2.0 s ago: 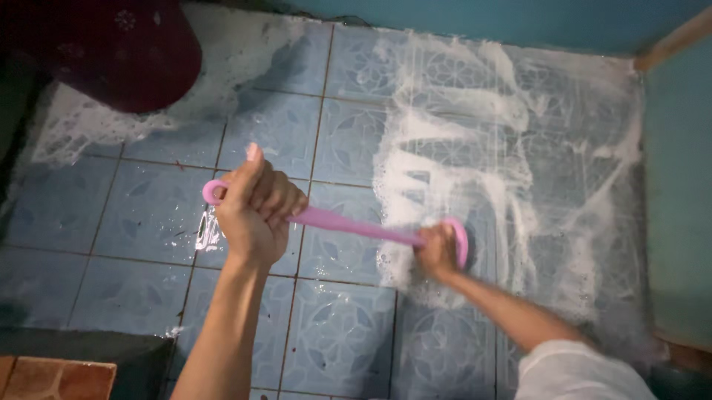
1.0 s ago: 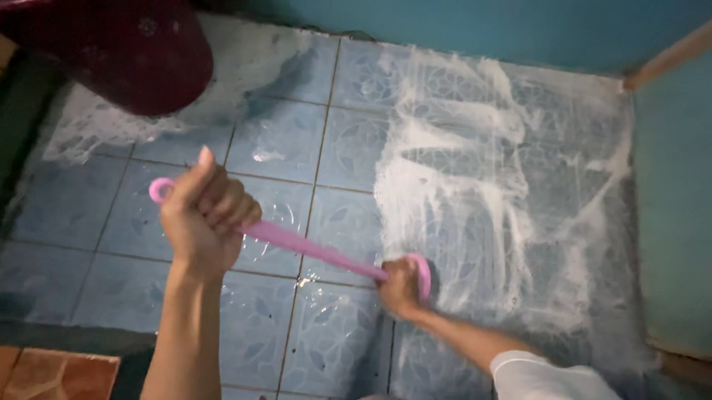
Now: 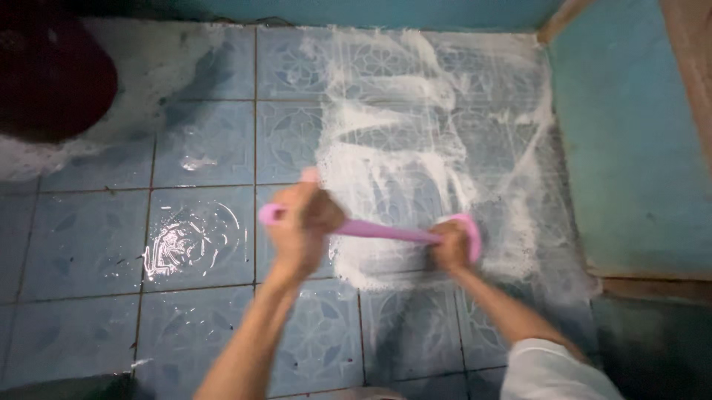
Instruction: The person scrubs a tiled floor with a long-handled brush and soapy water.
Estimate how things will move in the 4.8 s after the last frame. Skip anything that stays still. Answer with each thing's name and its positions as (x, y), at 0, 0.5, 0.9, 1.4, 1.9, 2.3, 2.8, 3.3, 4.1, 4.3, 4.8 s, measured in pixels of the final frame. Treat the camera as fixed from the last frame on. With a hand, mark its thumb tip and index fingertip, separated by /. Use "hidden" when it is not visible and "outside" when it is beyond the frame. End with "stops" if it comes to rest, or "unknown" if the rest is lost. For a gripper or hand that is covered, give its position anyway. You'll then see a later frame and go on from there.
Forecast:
pink long-handled scrub brush: (378, 231) (353, 214) (366, 244) (343, 197) (374, 183) (426, 202) (360, 214) (295, 216) (402, 187) (330, 178) (381, 208)
left hand: (308, 180)/(301, 218) (283, 138)/(281, 180) (299, 173)/(295, 217) (272, 131)/(273, 173) (315, 135)/(322, 171) (362, 151)/(360, 190) (275, 148)/(288, 189) (173, 166)/(188, 212) (323, 164)/(342, 196) (248, 144)/(270, 175) (328, 185)/(338, 228)
right hand: (430, 238)/(427, 235) (411, 237)/(409, 235) (420, 254)/(422, 258) (408, 211)/(411, 211) (439, 197)/(442, 198) (458, 207)/(459, 204) (409, 218)/(413, 222) (366, 219)/(371, 222) (432, 174)/(432, 173) (384, 170)/(386, 171) (403, 196)/(403, 197)

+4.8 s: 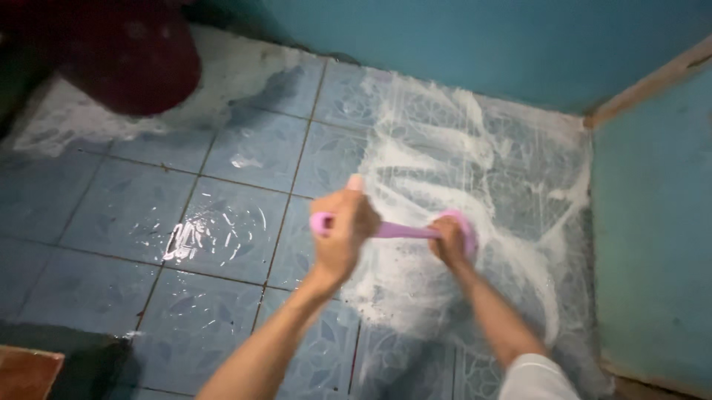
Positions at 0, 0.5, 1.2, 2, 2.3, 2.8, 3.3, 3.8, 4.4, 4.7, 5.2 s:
pink long-handled scrub brush: (398, 231) (345, 209) (514, 239) (440, 275) (465, 284) (416, 249) (419, 262) (483, 287) (416, 260) (393, 264) (464, 221)
left hand: (350, 182)/(348, 224) (292, 141)/(311, 182) (456, 255)/(457, 213) (373, 241)/(371, 238) (388, 257)/(391, 250) (362, 224)/(360, 228) (346, 258)/(355, 251) (391, 274)/(390, 272) (343, 255)/(348, 250) (325, 260)/(337, 252) (403, 207)/(407, 205)
right hand: (425, 232)/(425, 233) (355, 219)/(370, 196) (672, 260)/(623, 250) (654, 335)/(578, 337) (698, 353)/(606, 354) (611, 293)/(533, 304) (618, 265)/(545, 295) outside/(632, 334) (590, 248)/(533, 274) (556, 254)/(515, 275) (669, 265)/(578, 271)

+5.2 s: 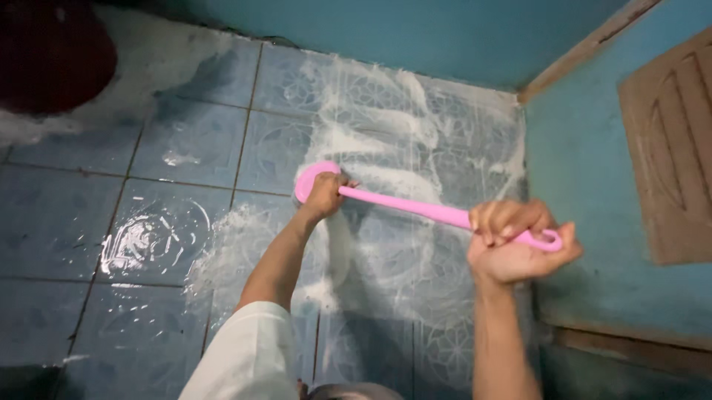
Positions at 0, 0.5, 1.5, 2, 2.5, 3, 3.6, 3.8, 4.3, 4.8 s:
pink long-handled scrub brush: (409, 206) (419, 219) (389, 200) (367, 198) (453, 220) (359, 222) (355, 235) (358, 188) (371, 208) (401, 219)
left hand: (348, 195)/(351, 192) (345, 207)/(353, 202) (319, 199)/(321, 194) (295, 198)/(297, 195) (360, 217)/(365, 212) (283, 243)/(284, 239) (279, 260)/(279, 260) (285, 198)/(285, 192) (292, 215)/(293, 207) (315, 235)/(316, 227)
right hand: (586, 232)/(515, 245) (603, 240)/(534, 259) (567, 196)/(504, 226) (530, 182)/(473, 216) (644, 210)/(578, 235) (497, 141)/(458, 190) (502, 151)/(464, 204) (511, 158)/(458, 198) (530, 172)/(480, 214) (564, 167)/(516, 213)

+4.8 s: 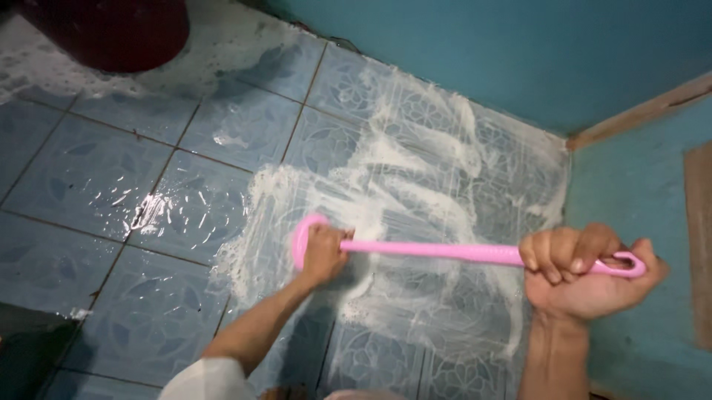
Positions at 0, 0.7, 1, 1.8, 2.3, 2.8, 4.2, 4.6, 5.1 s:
pink long-handled scrub brush: (443, 251) (463, 231) (482, 279) (380, 206) (433, 263) (469, 279) (405, 173) (433, 128) (428, 130)
left hand: (344, 245)/(348, 237) (365, 216)/(366, 211) (373, 267)/(376, 259) (307, 193)/(310, 190) (337, 247)/(342, 240) (367, 262)/(372, 255) (342, 153)/(338, 154) (346, 138)/(350, 130) (342, 145)/(343, 139)
right hand: (643, 240)/(579, 276) (668, 250)/(599, 272) outside/(646, 308) (546, 211)/(491, 231) (636, 284)/(568, 307) (686, 283)/(612, 322) (559, 184)/(505, 199) (595, 104)/(538, 128) (597, 88)/(537, 124)

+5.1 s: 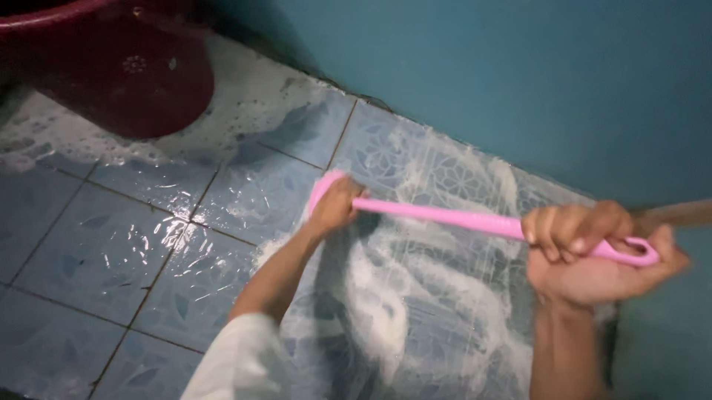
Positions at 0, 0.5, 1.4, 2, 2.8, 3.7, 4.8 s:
pink long-handled scrub brush: (451, 217) (445, 223) (443, 180) (539, 241) (532, 234) (555, 276) (422, 234)
left hand: (359, 206)/(361, 200) (344, 221)/(350, 212) (358, 181)/(365, 173) (428, 219)/(432, 215) (432, 211)/(436, 208) (428, 273)/(432, 268) (336, 225)/(337, 221)
right hand: (678, 227)/(585, 258) (662, 207)/(583, 243) (656, 176)/(582, 201) outside outside/(695, 299) outside (628, 231)/(570, 260)

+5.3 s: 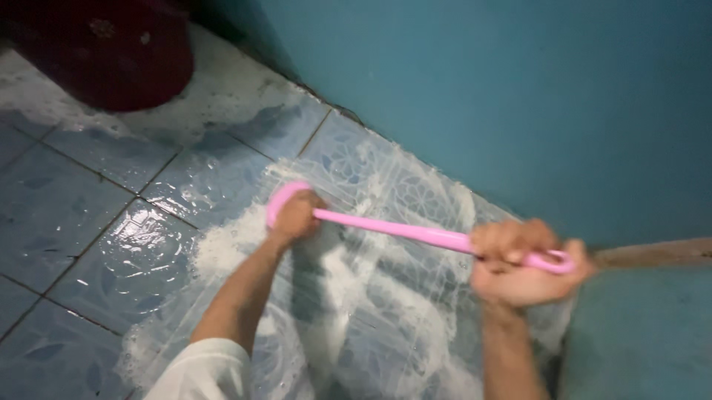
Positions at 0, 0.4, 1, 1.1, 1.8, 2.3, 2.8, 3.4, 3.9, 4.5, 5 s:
pink long-handled scrub brush: (400, 230) (493, 286) (444, 227) (464, 226) (458, 264) (429, 249) (399, 234) (407, 215) (488, 284) (478, 303) (350, 217)
left hand: (324, 218)/(327, 212) (390, 249)/(391, 245) (350, 195)/(352, 194) (378, 204)/(379, 201) (354, 247)/(356, 241) (333, 232)/(335, 226) (317, 210)/(316, 206) (336, 184)/(329, 188) (374, 264)/(377, 259) (362, 280)/(368, 273) (293, 213)/(295, 210)
right hand: (596, 246)/(529, 268) outside/(641, 347) (631, 241)/(562, 258) (666, 263)/(596, 276) (669, 272)/(600, 296) (627, 269)/(555, 295) (582, 255)/(515, 280) (588, 252)/(520, 269) (684, 310)/(654, 333) outside/(640, 356) (515, 211)/(447, 239)

